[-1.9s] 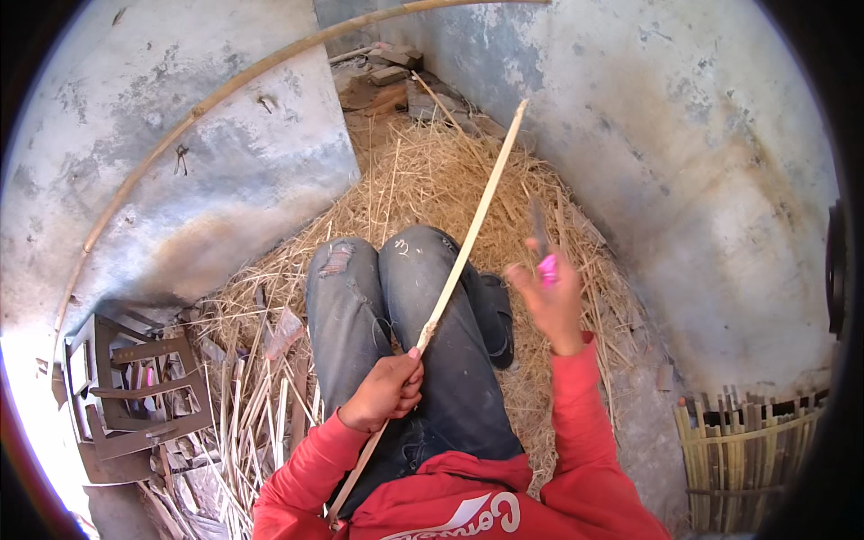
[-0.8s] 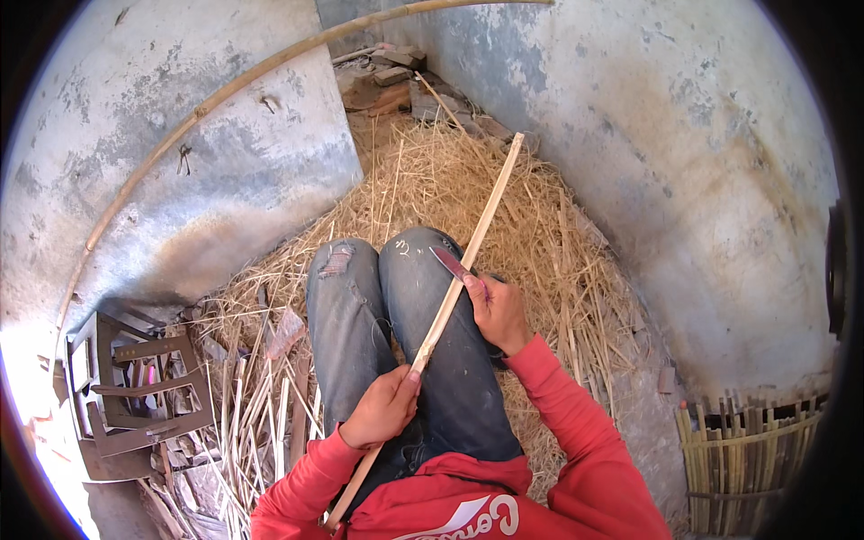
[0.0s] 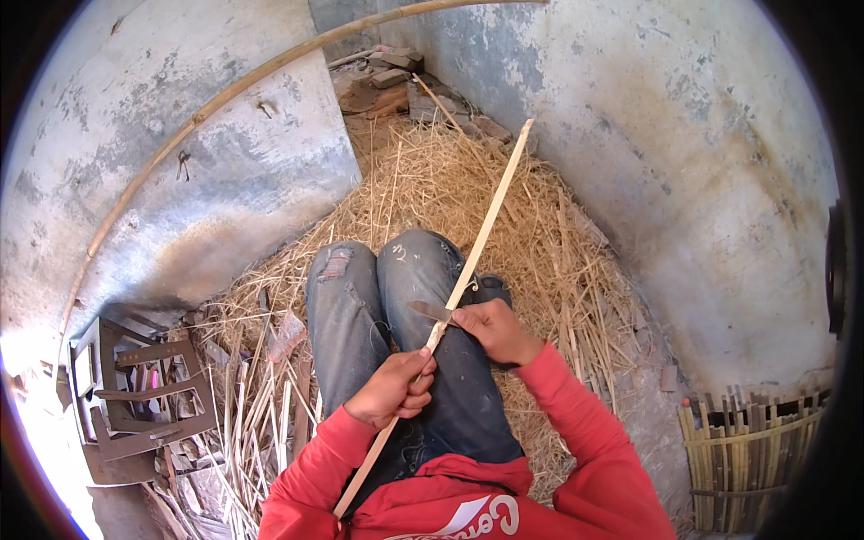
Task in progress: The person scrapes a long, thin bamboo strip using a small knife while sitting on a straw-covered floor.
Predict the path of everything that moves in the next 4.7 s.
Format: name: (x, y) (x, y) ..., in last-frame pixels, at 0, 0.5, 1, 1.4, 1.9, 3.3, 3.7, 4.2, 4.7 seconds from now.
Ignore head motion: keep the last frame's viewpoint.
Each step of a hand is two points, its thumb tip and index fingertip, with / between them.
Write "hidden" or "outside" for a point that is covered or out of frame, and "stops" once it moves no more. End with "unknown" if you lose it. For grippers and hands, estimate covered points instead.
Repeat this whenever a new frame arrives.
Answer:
long thin bamboo strip: (447, 312) (436, 314) (401, 296) (421, 354) (426, 347) (439, 319) (440, 315) (432, 337) (436, 331)
small knife with pink handle: (445, 316) (464, 303) (467, 365) (499, 256) (457, 279) (484, 244) (429, 320) (481, 219) (451, 283)
left hand: (427, 347)/(422, 374) (420, 350)/(420, 374) (391, 333)/(391, 362) (388, 396)/(379, 424) (400, 388)/(392, 417) (411, 360)/(398, 383) (413, 352)/(401, 378) (398, 380)/(385, 406) (410, 368)/(398, 396)
right hand: (456, 313)/(464, 332) (448, 322)/(463, 330) (457, 381)/(462, 377) (507, 260)/(517, 280) (463, 283)/(475, 304) (486, 252)/(494, 273) (445, 326)/(462, 339) (489, 224)/(500, 242) (462, 286)/(475, 301)

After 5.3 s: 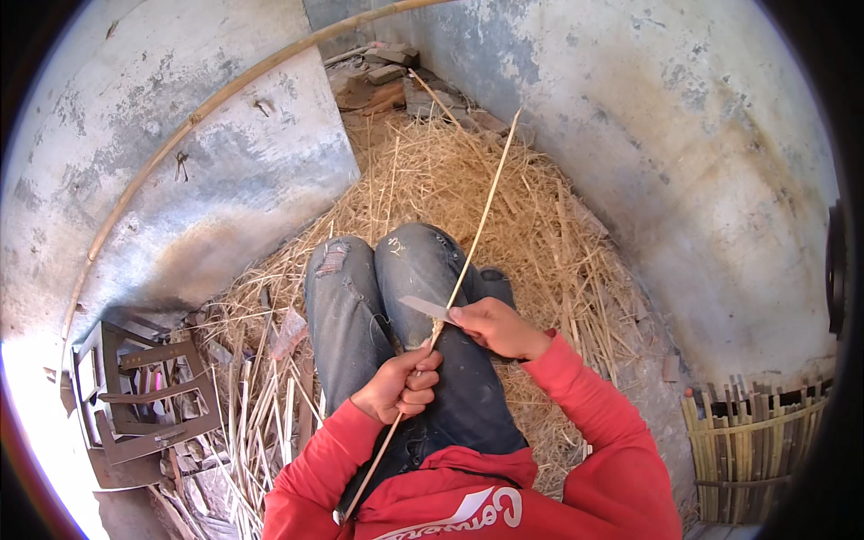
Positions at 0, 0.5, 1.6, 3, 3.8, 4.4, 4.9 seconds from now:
long thin bamboo strip: (450, 304) (452, 308) (436, 311) (445, 308) (470, 318) (451, 312) (434, 311)
small knife with pink handle: (441, 313) (451, 310) (475, 266) (439, 314) (467, 319) (505, 245) (467, 231)
left hand: (425, 340)/(416, 370) (434, 348)/(432, 379) (413, 351)/(405, 377) (423, 344)/(413, 375) (437, 361)/(425, 393) (423, 354)/(407, 389) (411, 347)/(399, 375)
right hand: (455, 305)/(470, 334) (445, 331)/(453, 326) (441, 289)/(459, 292) (451, 314)/(457, 328) (458, 350)/(469, 350) (470, 276)/(495, 251) (473, 238)/(487, 260)

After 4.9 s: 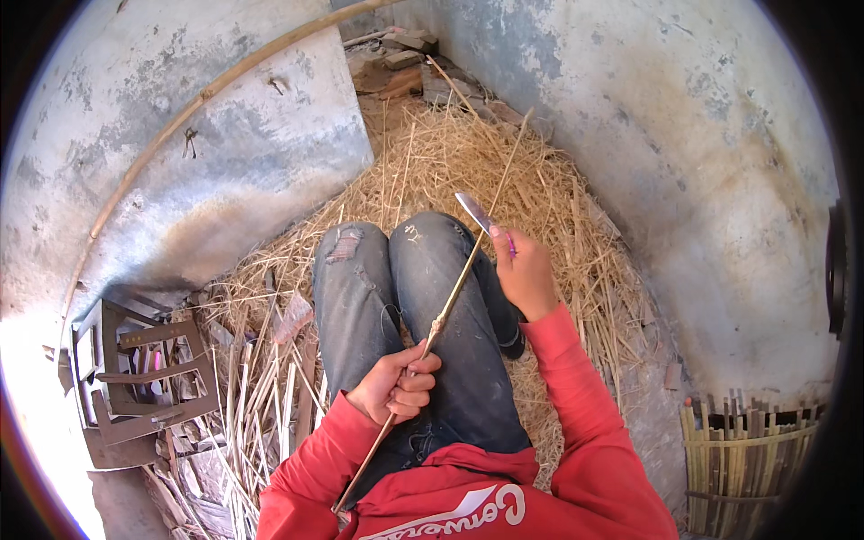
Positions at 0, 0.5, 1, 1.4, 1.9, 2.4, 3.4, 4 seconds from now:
small knife with pink handle: (486, 224) (473, 236) (474, 231) (439, 293) (473, 278) (516, 284) (505, 205) (451, 280)
right hand: (493, 232)/(504, 255) (481, 240)/(490, 262) (483, 233)/(491, 255) (454, 297)/(471, 315) (455, 299)/(476, 310) (490, 301)/(500, 296) (513, 215)/(509, 190) (468, 293)/(457, 269)

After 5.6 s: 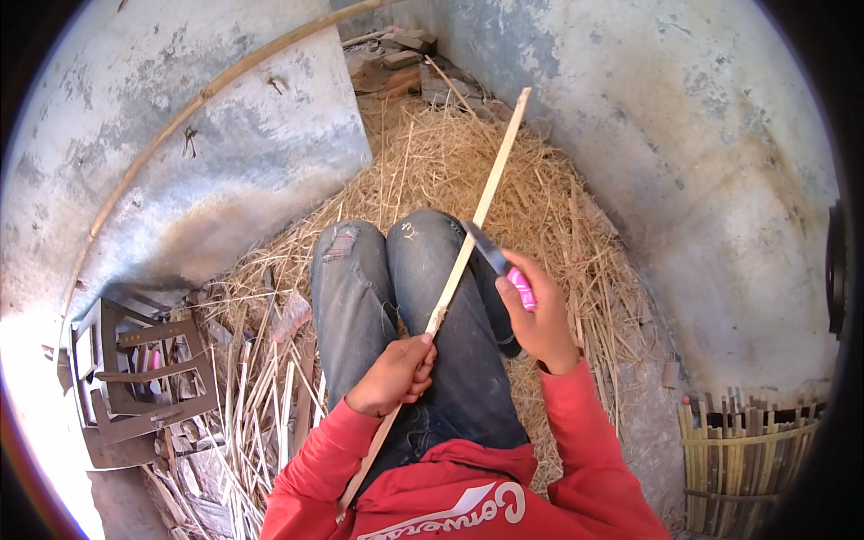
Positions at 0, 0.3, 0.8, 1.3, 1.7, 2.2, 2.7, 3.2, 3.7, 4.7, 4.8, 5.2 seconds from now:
small knife with pink handle: (499, 263) (488, 223) (475, 266) (462, 299) (466, 309) (464, 297) (479, 302) (462, 317) (505, 342) (510, 282) (501, 292) (511, 275)
left hand: (427, 333)/(425, 361) (432, 341)/(431, 366) (433, 340)/(431, 367) (434, 342)/(430, 365) (435, 349)/(429, 374) (440, 341)/(437, 367) (441, 338)/(436, 365) (439, 338)/(435, 364) (435, 329)/(432, 354) (435, 339)/(430, 357) stops
right hand: (503, 281)/(508, 252) (496, 237)/(492, 214) (487, 277)/(479, 253) (480, 315)/(469, 292) (483, 323)/(470, 299) (473, 305)/(487, 321) (486, 292)/(496, 326) (467, 329)/(480, 332) (494, 340)/(505, 347) (514, 284)/(530, 307) (509, 291)/(526, 313) (513, 277)/(527, 300)

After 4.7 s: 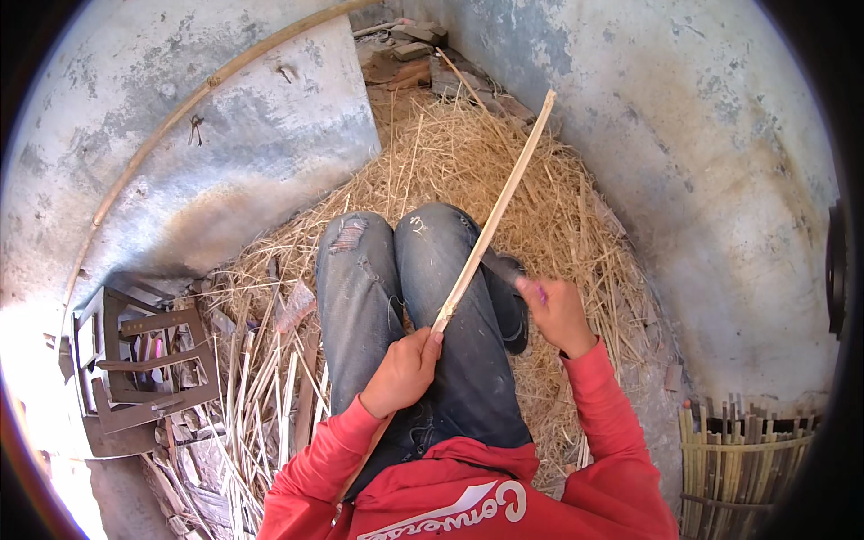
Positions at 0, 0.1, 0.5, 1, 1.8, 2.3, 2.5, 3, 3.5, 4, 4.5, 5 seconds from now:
long thin bamboo strip: (456, 293) (457, 294) (456, 292) (457, 296) (458, 294) (458, 292) (458, 294) (458, 293) (458, 295) (457, 294) (453, 293) (451, 311)
small knife with pink handle: (516, 278) (507, 288) (517, 271) (508, 288) (503, 296) (497, 302) (492, 317) (485, 324) (476, 283) (470, 293) (468, 320) (504, 297)
left hand: (440, 334)/(433, 352) (439, 335)/(432, 353) (439, 333)/(432, 353) (439, 336)/(432, 358) (439, 333)/(433, 357) (440, 333)/(432, 356) (439, 332)/(434, 354) (438, 336)/(434, 358) (441, 338)/(433, 350) (439, 337)/(433, 348) (438, 331)/(433, 350) (423, 353)/(418, 382)
right hand: (520, 281)/(536, 304) (515, 287)/(531, 310) (519, 274)/(533, 297) (513, 289)/(525, 309) (509, 293)/(521, 316) (501, 307)/(513, 330) (498, 315)/(510, 336) (494, 321)/(510, 354) (455, 310)/(470, 308) (461, 316)/(483, 324) (462, 341)/(472, 339) (496, 302)/(495, 288)

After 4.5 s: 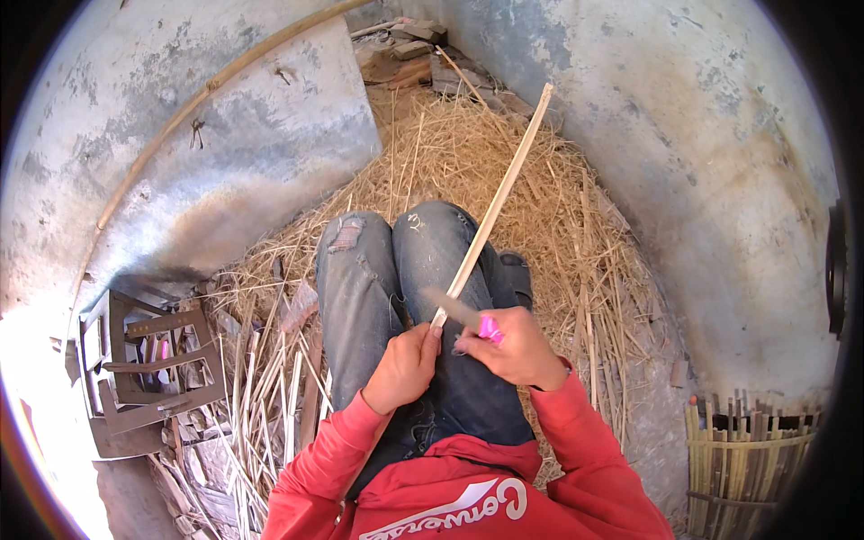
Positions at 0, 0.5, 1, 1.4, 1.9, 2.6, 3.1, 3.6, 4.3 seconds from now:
long thin bamboo strip: (454, 290) (451, 308) (448, 314) (445, 317) (440, 326) (414, 366) (406, 364) (414, 359) (410, 357)
small knife with pink handle: (468, 317) (504, 294) (463, 299) (461, 277) (487, 236) (490, 212) (544, 146) (565, 147) (523, 183)
left hand: (438, 329)/(434, 348) (424, 351)/(419, 380) (420, 352)/(412, 384) (417, 359)/(412, 391) (412, 372)/(403, 405) (371, 419)/(358, 447) (360, 420)/(346, 448) (375, 407)/(368, 437) (368, 405)/(363, 436)
right hand: (462, 338)/(473, 336) (495, 299)/(495, 285) (465, 311)/(491, 316) (461, 287)/(488, 297) (484, 244)/(504, 256) (502, 216)/(513, 217) (549, 157)/(561, 165) (567, 143)/(564, 156) (529, 186)/(530, 203)

